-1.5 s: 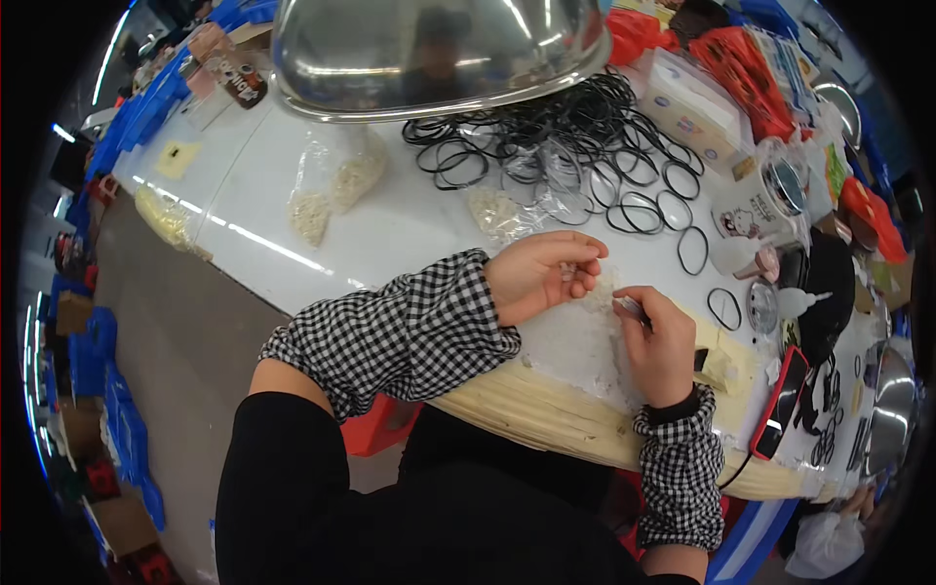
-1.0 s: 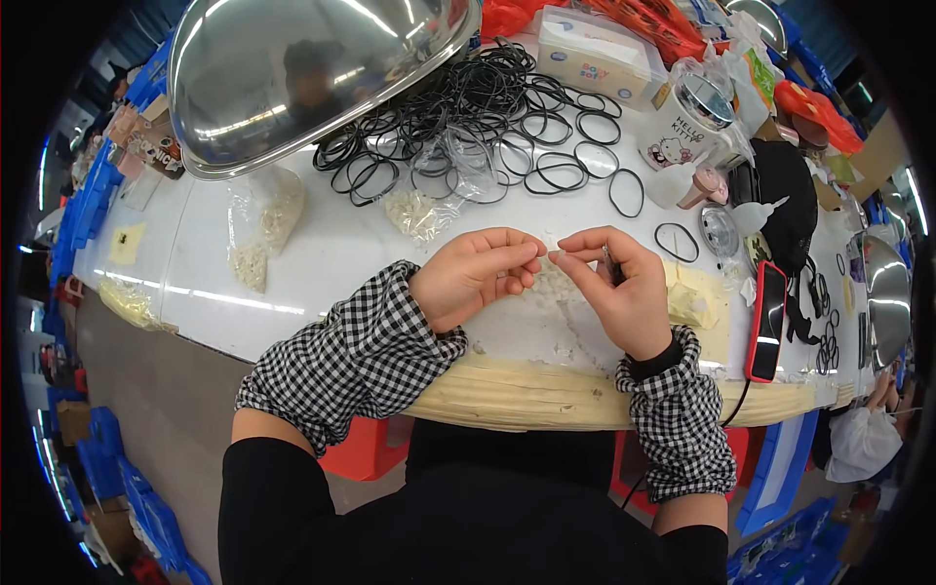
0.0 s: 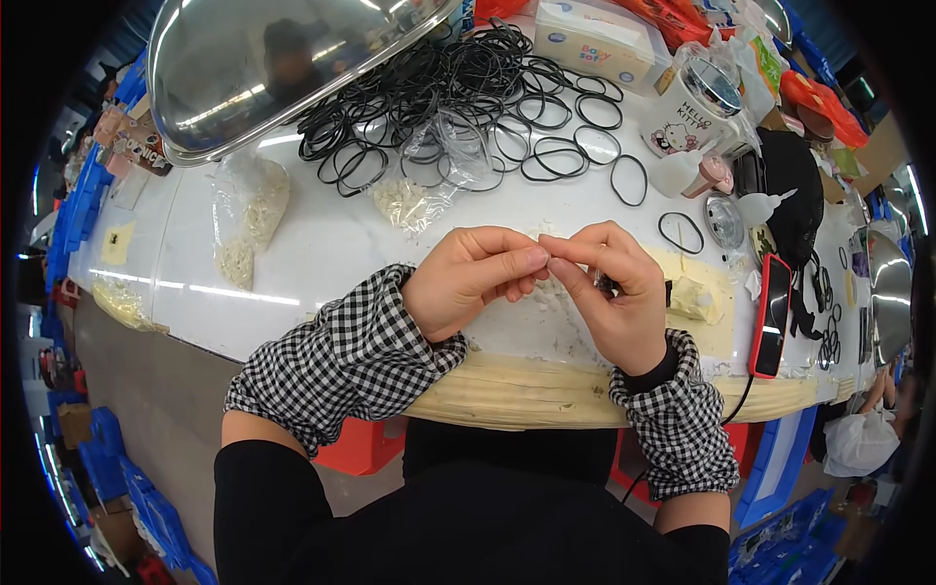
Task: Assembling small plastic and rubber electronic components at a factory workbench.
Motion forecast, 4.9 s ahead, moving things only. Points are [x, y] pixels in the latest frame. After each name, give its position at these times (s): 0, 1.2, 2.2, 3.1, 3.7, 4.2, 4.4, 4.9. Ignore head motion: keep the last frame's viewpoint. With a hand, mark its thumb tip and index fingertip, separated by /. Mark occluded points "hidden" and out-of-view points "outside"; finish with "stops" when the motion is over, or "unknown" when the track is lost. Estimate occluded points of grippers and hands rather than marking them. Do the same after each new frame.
small metal trimming blade: [607, 284] [564, 264] [563, 272] [561, 275] [561, 275] [560, 279] [561, 280] [598, 240]
tiny white plastic part: [546, 256] [542, 264] [542, 270] [541, 274] [542, 275] [541, 276] [541, 277] hidden
left hand: [533, 252]/[547, 261] [526, 252]/[538, 264] [527, 255]/[541, 271] [529, 260]/[536, 281] [527, 261]/[537, 281] unknown
right hand: [568, 272]/[546, 239] [535, 273]/[576, 277] [536, 278]/[571, 281] [532, 283]/[568, 282] [532, 285]/[568, 282] [534, 287]/[567, 285] [536, 287]/[571, 287] [575, 247]/[592, 252]

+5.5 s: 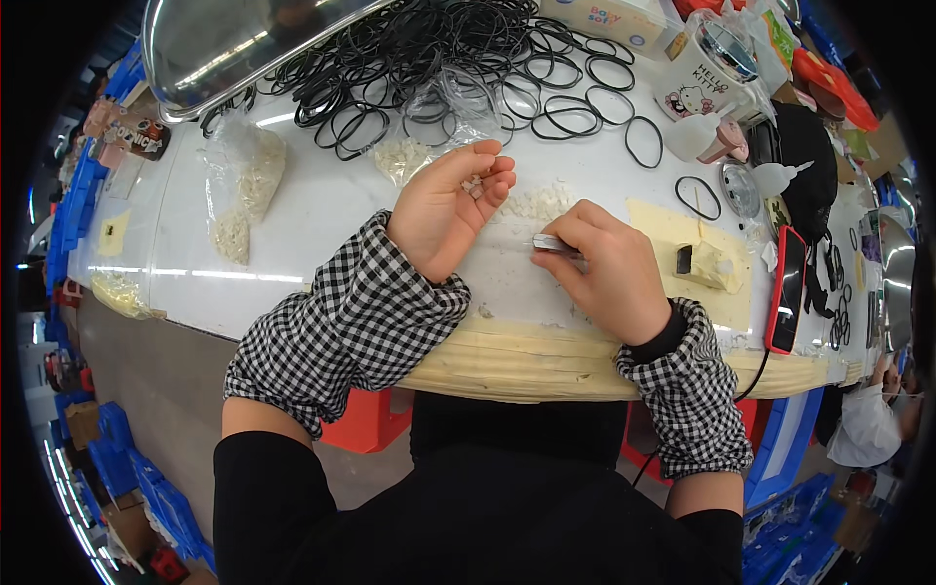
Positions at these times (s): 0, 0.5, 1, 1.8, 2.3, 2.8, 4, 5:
small metal trimming blade: [553, 244] [540, 242] [595, 241] [582, 226] [573, 230] [576, 231] [609, 217] [615, 233]
left hand: [485, 154]/[494, 149] [493, 153]/[507, 156] [545, 207]/[563, 227] [539, 197]/[553, 227] [538, 200]/[555, 227] [541, 209]/[557, 230] [537, 195]/[554, 202] [544, 202]/[559, 228]
right hand: [547, 257]/[556, 240] [543, 252]/[559, 239] [580, 226]/[586, 214] [548, 238]/[586, 237] [545, 238]/[581, 244] [546, 240]/[581, 246] [573, 224]/[584, 212] [567, 232]/[580, 219]

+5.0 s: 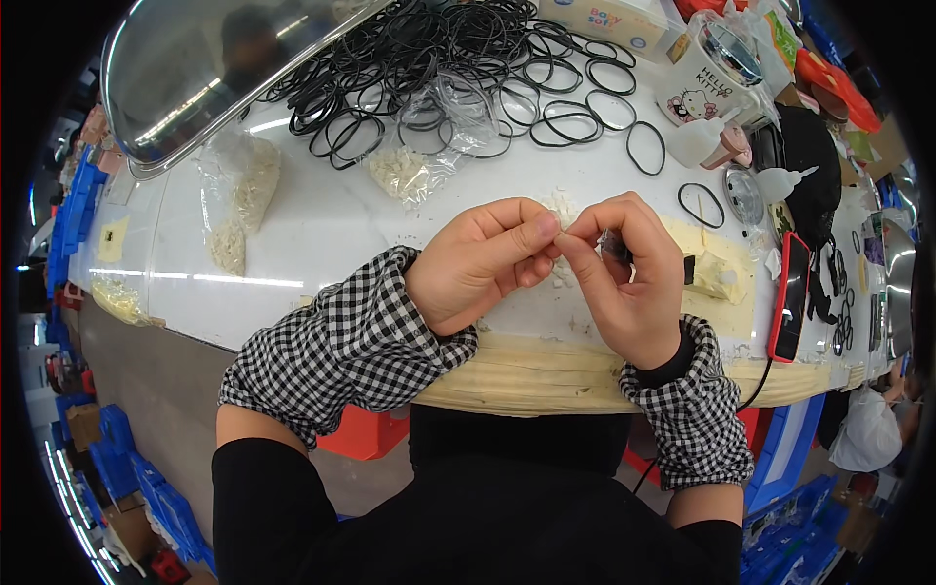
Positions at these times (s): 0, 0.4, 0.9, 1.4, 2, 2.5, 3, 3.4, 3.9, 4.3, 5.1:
small metal trimming blade: [616, 246] [618, 247] [627, 255] [626, 250] [584, 237] [581, 243] [593, 227] [553, 256] [553, 258] [588, 242] [600, 243]
left hand: [542, 214]/[558, 241] [541, 213]/[559, 236] [543, 222]/[561, 236] [542, 215]/[557, 225] [542, 221]/[552, 232] [543, 225]/[553, 237] [504, 179]/[516, 180] [489, 176]/[507, 171] [507, 180]/[522, 180] [540, 216]/[563, 233] [542, 208]/[560, 227]
right hand: [566, 245]/[580, 232] [565, 243]/[581, 232] [585, 247]/[580, 228] [588, 247]/[584, 226] [552, 247]/[589, 254] [552, 252]/[589, 265] [569, 247]/[594, 246] [558, 272]/[573, 261] [564, 264]/[577, 253] [577, 240]/[583, 221] [565, 242]/[581, 227]

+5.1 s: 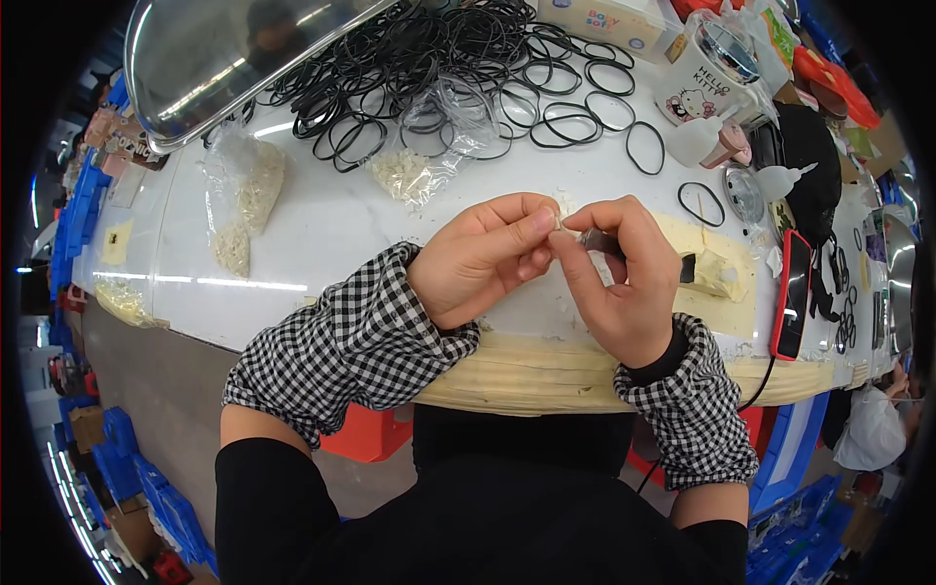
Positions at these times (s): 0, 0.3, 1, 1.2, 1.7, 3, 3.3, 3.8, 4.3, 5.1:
small metal trimming blade: [600, 241] [579, 231] [577, 239] [578, 240] [579, 240] [553, 293] [612, 236] [629, 237] [621, 232] [578, 237]
tiny white plastic part: hidden hidden hidden hidden hidden hidden [567, 235] [567, 228] [555, 218] [558, 235]
left hand: [542, 208]/[560, 227] [539, 207]/[558, 230] [539, 217]/[562, 235] [540, 220]/[564, 238] [543, 221]/[558, 243] [508, 183]/[523, 186] [548, 229]/[563, 249] [547, 223]/[564, 236] [541, 209]/[559, 225] [543, 224]/[564, 242]
right hand: [565, 241]/[581, 226] [549, 244]/[584, 243] [548, 248]/[582, 256] [547, 250]/[582, 258] [547, 250]/[581, 253] [561, 296]/[571, 279] [582, 240]/[590, 224] [579, 237]/[578, 220] [572, 239]/[579, 220] [552, 249]/[589, 253]

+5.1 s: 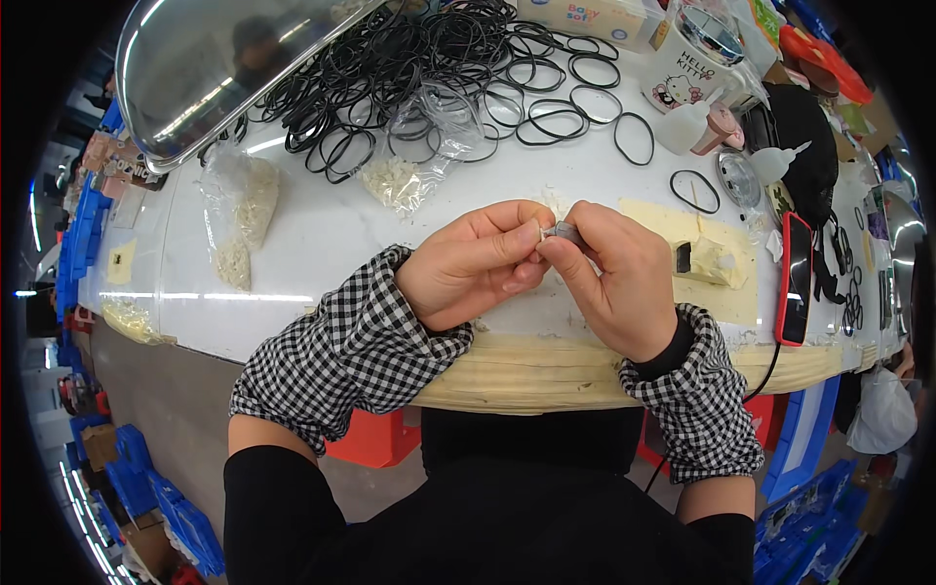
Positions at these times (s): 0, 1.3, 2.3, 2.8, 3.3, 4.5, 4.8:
small metal trimming blade: [565, 233] [616, 215] [617, 214] [616, 220] [600, 234] [592, 254] [580, 265]
left hand: [527, 222]/[549, 238] [522, 220]/[509, 239] [538, 219]/[554, 231] [531, 212]/[544, 225] [529, 212]/[542, 232] [531, 215]/[551, 227] [529, 210]/[549, 223]
right hand: [539, 246]/[577, 248] [583, 211]/[603, 218] [572, 220]/[576, 221] [566, 232]/[567, 221] [574, 236]/[564, 217] [588, 247]/[550, 201] [576, 250]/[550, 201]

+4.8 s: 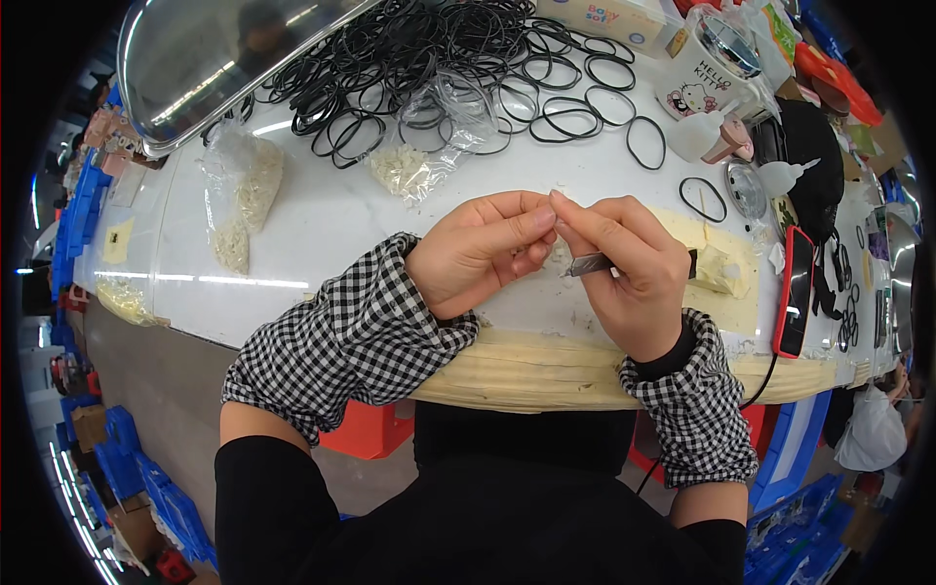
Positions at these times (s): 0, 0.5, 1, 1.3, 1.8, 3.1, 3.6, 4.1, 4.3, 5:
small metal trimming blade: [589, 265] [577, 225] [574, 232] [574, 231] [575, 234] [626, 215] [577, 240] [602, 228] [604, 233] [618, 241]
tiny white plastic part: [556, 214] [554, 221] [552, 228] [552, 230] [553, 233] [553, 226] hidden hidden hidden hidden
left hand: [542, 207]/[560, 221] [540, 206]/[557, 228] [537, 212]/[563, 232] [540, 217]/[554, 235] [543, 220]/[551, 242] [541, 211]/[546, 231] [494, 180]/[510, 176] [541, 214]/[555, 215] [541, 216]/[557, 224] [541, 211]/[561, 236]
right hand: [586, 250]/[564, 199] [551, 237]/[589, 238] [548, 242]/[585, 247] [548, 243]/[584, 245] [547, 247]/[583, 245] [593, 209]/[613, 228] [569, 250]/[583, 242] [571, 228]/[583, 217] [565, 229]/[582, 222] [571, 235]/[579, 218]

